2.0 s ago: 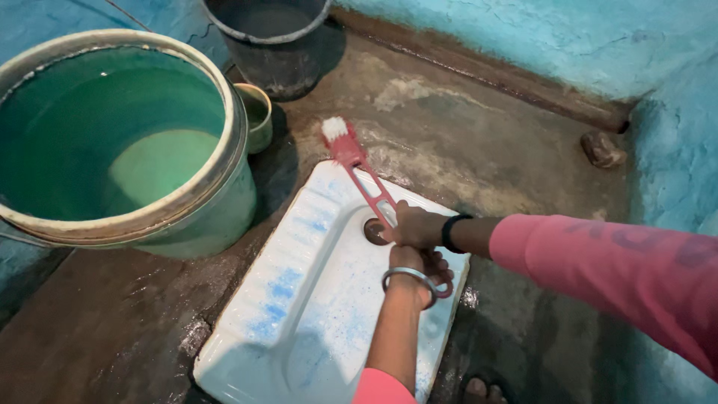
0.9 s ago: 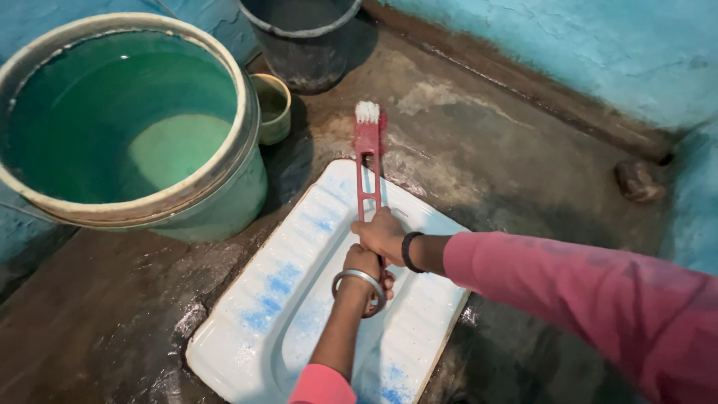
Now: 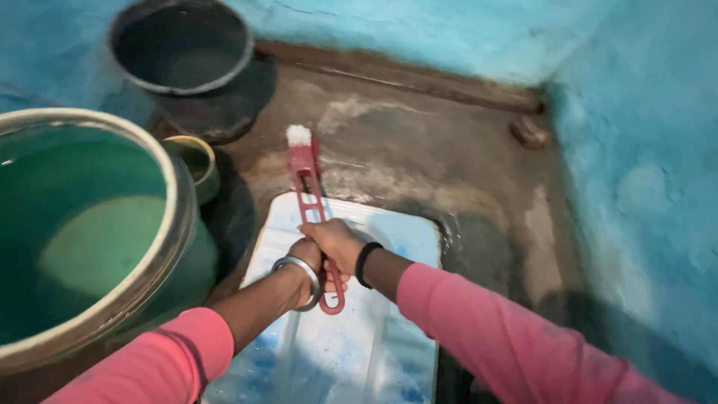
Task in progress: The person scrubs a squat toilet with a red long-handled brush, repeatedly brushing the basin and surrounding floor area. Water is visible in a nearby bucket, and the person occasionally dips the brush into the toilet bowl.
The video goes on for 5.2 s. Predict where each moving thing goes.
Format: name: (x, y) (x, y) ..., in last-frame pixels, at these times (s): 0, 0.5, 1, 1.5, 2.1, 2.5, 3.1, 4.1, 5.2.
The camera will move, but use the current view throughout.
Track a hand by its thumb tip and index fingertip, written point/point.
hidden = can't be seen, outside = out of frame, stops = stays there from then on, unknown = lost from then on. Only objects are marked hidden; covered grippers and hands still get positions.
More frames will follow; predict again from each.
red long-handled toilet brush: (311, 204) (307, 204) (311, 218) (295, 228) (292, 231) (300, 233) (293, 256) (280, 264) (266, 229)
left hand: (327, 242)/(337, 255) (306, 235)/(316, 247) (306, 257)/(311, 264) (285, 269)/(295, 279) (282, 272)/(295, 286) (290, 276)/(297, 292) (278, 301)/(286, 320) (266, 310)/(281, 322) (273, 266)/(292, 287)
right hand: (301, 227)/(306, 244) (304, 228)/(318, 213) (310, 239)/(315, 222) (294, 256)/(300, 233) (294, 261)/(298, 237) (297, 265)/(313, 235) (288, 295)/(300, 264) (280, 304)/(279, 277) (277, 258)/(267, 241)

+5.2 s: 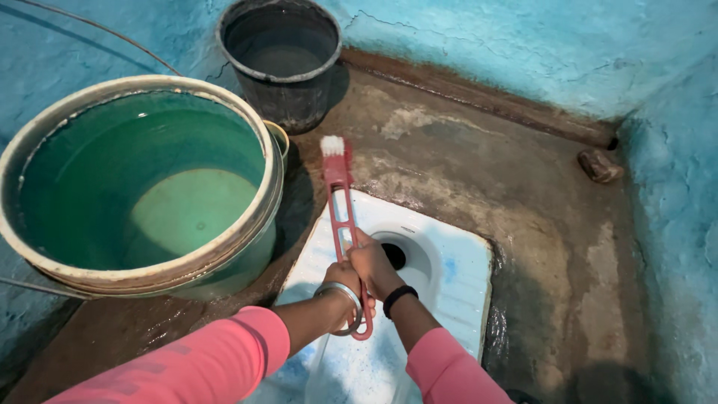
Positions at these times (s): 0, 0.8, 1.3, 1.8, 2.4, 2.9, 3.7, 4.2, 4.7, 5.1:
red long-handled toilet brush: (342, 221) (377, 209) (377, 211) (369, 214) (381, 222) (384, 230) (398, 242) (411, 262) (407, 277) (416, 280)
left hand: (346, 255)/(362, 278) (365, 237)/(369, 262) (359, 239)/(361, 266) (352, 243)/(361, 272) (363, 260)/(365, 283) (366, 262)/(370, 291) (386, 284)/(392, 307) (390, 294)/(395, 323) (385, 315)/(387, 344) (390, 317)/(386, 344)
right hand: (348, 250)/(338, 233) (369, 233)/(369, 227) (367, 231)/(367, 225) (359, 240)/(362, 227) (366, 249)/(376, 234) (375, 261)/(379, 248) (382, 280)/(392, 262) (398, 286)/(404, 268) (392, 310)/(395, 293) (400, 302)/(400, 292)

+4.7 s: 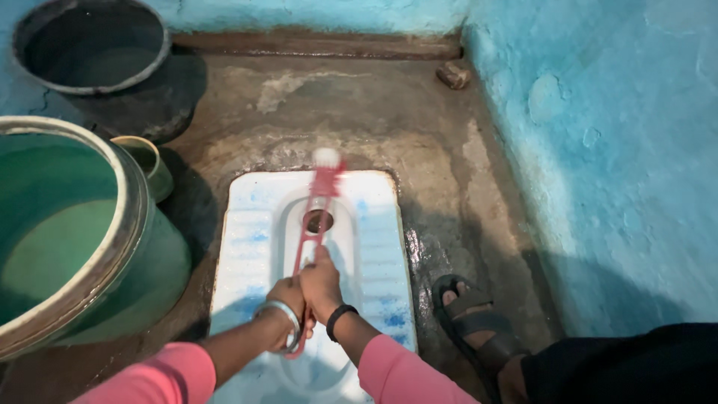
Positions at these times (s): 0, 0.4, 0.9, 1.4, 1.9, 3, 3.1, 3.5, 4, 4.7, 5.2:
red long-handled toilet brush: (312, 236) (321, 235) (330, 229) (329, 226) (327, 240) (312, 228) (319, 225) (313, 222) (316, 216) (305, 210) (301, 208)
left hand: (303, 277)/(314, 300) (308, 276)/(313, 300) (310, 263)/(314, 290) (310, 257)/(318, 283) (307, 269)/(318, 297) (303, 263)/(317, 283) (309, 259)/(320, 280) (302, 257)/(316, 281) (306, 249)/(317, 275) (303, 243)/(319, 265) (300, 239)/(313, 262)
right hand: (310, 269)/(309, 254) (314, 259)/(313, 252) (315, 263)/(322, 247) (320, 256)/(321, 239) (317, 268)/(319, 257) (311, 256)/(308, 244) (317, 255)/(320, 240) (307, 255)/(306, 229) (308, 247)/(310, 220) (305, 229)/(301, 222) (303, 234)/(296, 221)

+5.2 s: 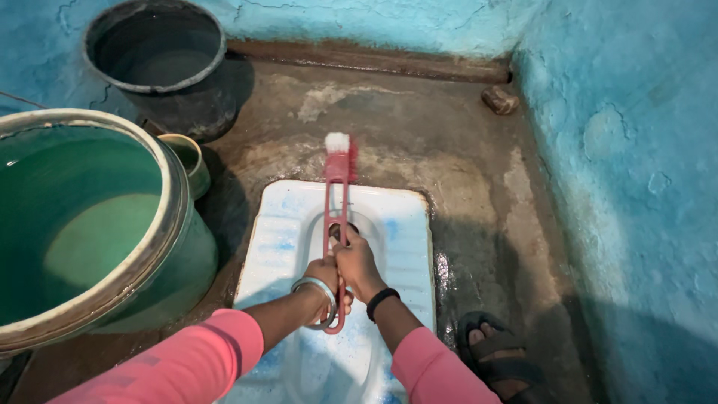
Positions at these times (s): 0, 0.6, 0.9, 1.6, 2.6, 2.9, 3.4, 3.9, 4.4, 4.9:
red long-handled toilet brush: (335, 219) (347, 222) (365, 220) (336, 220) (337, 217) (365, 216) (352, 214) (342, 209) (354, 162) (355, 151)
left hand: (330, 250)/(341, 275) (336, 253)/(346, 277) (344, 246)/(347, 276) (335, 257)/(344, 277) (341, 255)/(345, 270) (349, 243)/(351, 269) (344, 243)/(354, 268) (333, 239)/(343, 267) (340, 193)/(340, 204) (325, 170)/(328, 185)
right hand: (334, 245)/(328, 231) (343, 247)/(338, 228) (348, 245)/(353, 231) (337, 251)/(332, 232) (337, 243)/(333, 232) (355, 233)/(356, 224) (344, 238)/(345, 223) (334, 232)/(330, 226) (343, 188)/(338, 188) (345, 166)/(336, 164)

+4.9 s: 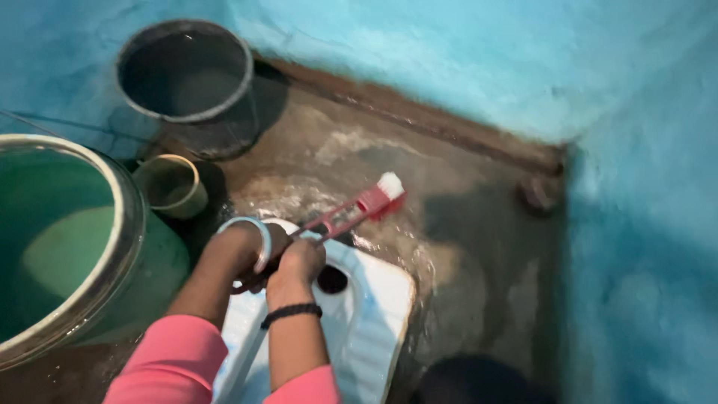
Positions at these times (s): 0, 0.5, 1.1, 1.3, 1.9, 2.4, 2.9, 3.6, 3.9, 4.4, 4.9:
red long-handled toilet brush: (325, 226) (359, 224) (331, 244) (338, 249) (323, 261) (354, 271) (370, 272) (407, 307) (397, 326) (389, 320) (385, 321)
left hand: (280, 242)/(276, 260) (329, 252)/(324, 264) (321, 288)/(319, 298) (314, 292)/(315, 302) (322, 299)/(329, 306) (368, 310)/(368, 324) (396, 322)/(393, 299) (448, 402)/(451, 392) (422, 395)/(421, 372) (388, 376)/(399, 361) (402, 364)/(406, 352)
right hand: (312, 236)/(306, 229) (357, 230)/(333, 241) (329, 270)/(325, 271) (342, 284)/(345, 285) (316, 288)/(327, 286) (316, 346)/(338, 334) (371, 359)/(388, 332) outside/(444, 368) outside/(410, 397) outside outside

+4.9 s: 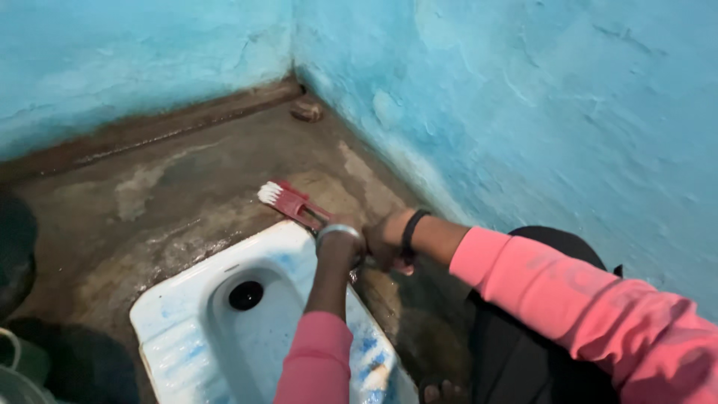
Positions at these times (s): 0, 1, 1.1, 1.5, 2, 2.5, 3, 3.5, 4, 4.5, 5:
red long-handled toilet brush: (322, 222) (334, 216) (335, 216) (334, 205) (333, 195) (333, 212) (333, 206) (336, 206) (341, 219) (343, 217) (328, 205)
left hand: (355, 238)/(350, 234) (374, 205)/(370, 209) (382, 209)/(378, 209) (387, 210)/(380, 209) (376, 200)/(366, 205) (351, 219)/(350, 214) (350, 216)/(346, 214) (358, 210)/(356, 217) (351, 218)/(350, 224) (369, 219)/(364, 223) (353, 211)/(349, 214)
right hand: (385, 266)/(396, 263) (408, 233)/(417, 226) (417, 230)/(426, 224) (402, 230)/(396, 228) (390, 228)/(375, 220) (374, 242)/(386, 240) (373, 242)/(386, 238) (390, 228)/(398, 228) (369, 240)/(395, 241) (387, 237)/(400, 230) (366, 236)/(393, 232)

